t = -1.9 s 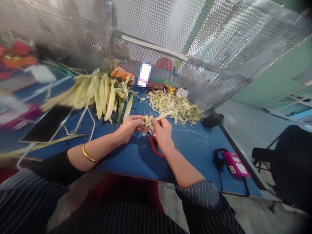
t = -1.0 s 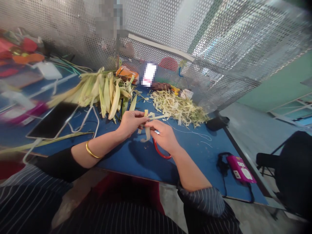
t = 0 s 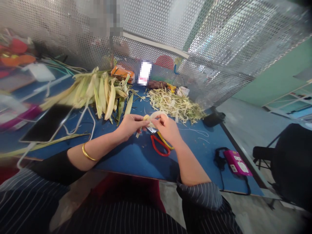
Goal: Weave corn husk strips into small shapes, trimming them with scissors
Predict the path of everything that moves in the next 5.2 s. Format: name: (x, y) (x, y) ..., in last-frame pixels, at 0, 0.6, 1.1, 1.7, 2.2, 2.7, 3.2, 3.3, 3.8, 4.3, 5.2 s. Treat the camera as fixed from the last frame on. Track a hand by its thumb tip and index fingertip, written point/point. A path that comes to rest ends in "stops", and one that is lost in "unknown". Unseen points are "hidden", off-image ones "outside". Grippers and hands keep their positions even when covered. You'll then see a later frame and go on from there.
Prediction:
woven corn husk strips: (148, 120) (146, 119) (146, 119) (147, 119) (149, 121) (150, 127) (151, 128) (151, 127) (148, 119) (139, 110) (141, 110)
left hand: (151, 122)/(150, 124) (148, 119)/(147, 122) (149, 120)/(147, 124) (149, 120)/(148, 122) (149, 124)/(148, 129) (150, 129)/(147, 134) (154, 135)/(150, 138) (154, 132)/(151, 134) (152, 123)/(150, 126) (145, 112)/(143, 115) (146, 112)/(146, 114)
right hand: (152, 120)/(155, 121) (160, 126)/(158, 128) (155, 125)/(150, 125) (156, 126)/(156, 134) (152, 123)/(153, 129) (146, 119)/(148, 120) (153, 102)/(153, 107) (153, 103)/(152, 105) (155, 115)/(154, 118) (143, 123)/(142, 126) (140, 126)/(139, 132)

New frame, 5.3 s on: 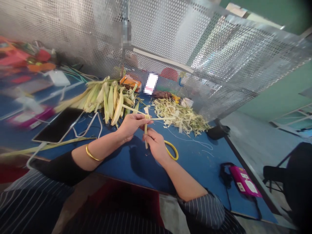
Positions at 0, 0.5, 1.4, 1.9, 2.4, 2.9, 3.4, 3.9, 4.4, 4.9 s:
woven corn husk strips: (147, 118) (146, 117) (150, 124) (146, 122) (153, 130) (154, 133) (154, 141) (157, 141) (152, 131) (150, 123)
left hand: (151, 120)/(151, 122) (151, 119)/(150, 120) (154, 124)/(151, 126) (151, 121)/(150, 123) (156, 124)/(156, 132) (158, 131)/(155, 136) (161, 138)/(156, 144) (162, 140)/(156, 146) (156, 126)/(151, 132) (155, 123)/(153, 125)
right hand: (145, 135)/(143, 142) (144, 135)/(142, 140) (161, 123)/(159, 125) (169, 122)/(170, 121) (158, 124)/(155, 131) (162, 123)/(158, 128) (154, 129)/(153, 131) (157, 125)/(157, 128) (157, 133)/(155, 133) (165, 126)/(163, 124)

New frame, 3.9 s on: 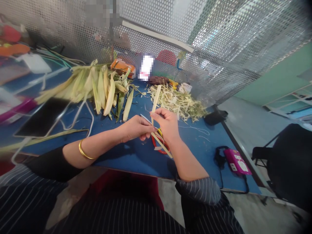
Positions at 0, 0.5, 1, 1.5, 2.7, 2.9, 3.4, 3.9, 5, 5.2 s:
woven corn husk strips: (153, 129) (147, 120) (144, 111) (146, 109) (144, 115) (144, 113) (147, 117) (150, 124) (145, 113) (144, 109)
left hand: (158, 129)/(151, 135) (151, 113)/(146, 121) (149, 111)/(148, 113) (150, 113)/(149, 110) (148, 112)/(146, 115) (147, 109)/(146, 113) (152, 113)/(149, 120) (154, 122)/(151, 126) (149, 114)/(148, 110) (146, 110)/(148, 108)
right hand: (152, 113)/(153, 116) (152, 121)/(150, 121) (161, 113)/(158, 111) (143, 121)/(143, 128) (148, 121)/(147, 127) (147, 120)/(148, 128) (155, 113)/(152, 114) (157, 112)/(154, 116) (147, 122)/(147, 126) (152, 118)/(154, 116)

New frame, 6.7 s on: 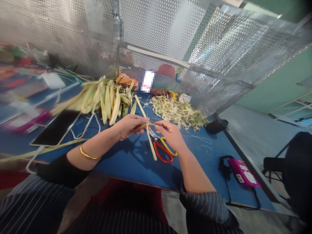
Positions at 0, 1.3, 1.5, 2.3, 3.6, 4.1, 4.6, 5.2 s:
left hand: (151, 121)/(151, 127) (149, 122)/(148, 123) (152, 126)/(152, 128) (148, 120)/(148, 122) (144, 118)/(150, 122) (146, 117)/(148, 119) (151, 118)/(154, 125) (153, 123)/(155, 125)
right hand: (157, 125)/(154, 127) (155, 125)/(150, 129) (155, 127)/(151, 126) (153, 127)/(151, 131) (148, 133)/(148, 134) (142, 137)/(136, 134) (154, 125)/(154, 125) (155, 125)/(155, 125)

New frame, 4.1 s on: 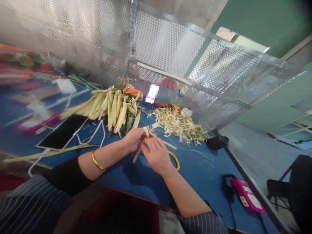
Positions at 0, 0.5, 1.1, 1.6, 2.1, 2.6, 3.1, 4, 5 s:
woven corn husk strips: (147, 132) (152, 136) (155, 138) (154, 135) (155, 137) (156, 140) (151, 133) (155, 138) (157, 138)
left hand: (151, 128)/(153, 131) (157, 130)/(158, 137) (158, 135)/(159, 138) (158, 135)/(154, 137) (157, 140)/(156, 142) (158, 145)/(156, 146) (154, 137)/(154, 135) (156, 139)/(155, 140) (156, 140)/(156, 140)
right hand: (146, 148)/(141, 144) (158, 137)/(158, 137) (159, 138)/(159, 137) (159, 137)/(157, 139) (161, 139)/(158, 139) (158, 139)/(159, 143) (162, 142)/(158, 140) (160, 142)/(161, 148) (159, 144)/(158, 149)

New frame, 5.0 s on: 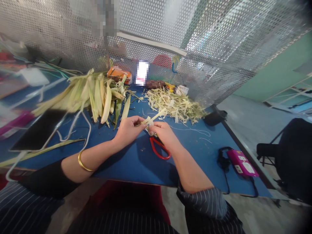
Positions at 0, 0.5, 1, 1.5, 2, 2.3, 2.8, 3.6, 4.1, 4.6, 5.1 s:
woven corn husk strips: (148, 122) (147, 121) (146, 122) (146, 123) (147, 122) (147, 124) (147, 124) (150, 130) (150, 132) (151, 137) (152, 139)
left hand: (147, 125)/(147, 124) (146, 124)/(146, 124) (146, 124)/(145, 123) (148, 125)/(146, 124) (148, 125)/(146, 124) (149, 126)/(148, 125) (148, 128)/(148, 129) (148, 133)/(148, 137) (152, 137)/(152, 140) (152, 141)/(151, 142) (155, 135)/(153, 140)
right hand: (150, 128)/(150, 133) (150, 122)/(151, 132) (155, 118)/(152, 126) (158, 117)/(152, 121) (153, 125)/(154, 129) (153, 125)/(152, 128) (148, 123)/(149, 119) (163, 113)/(159, 116) (154, 119)/(151, 121) (153, 120)/(151, 123) (151, 122)/(149, 125)

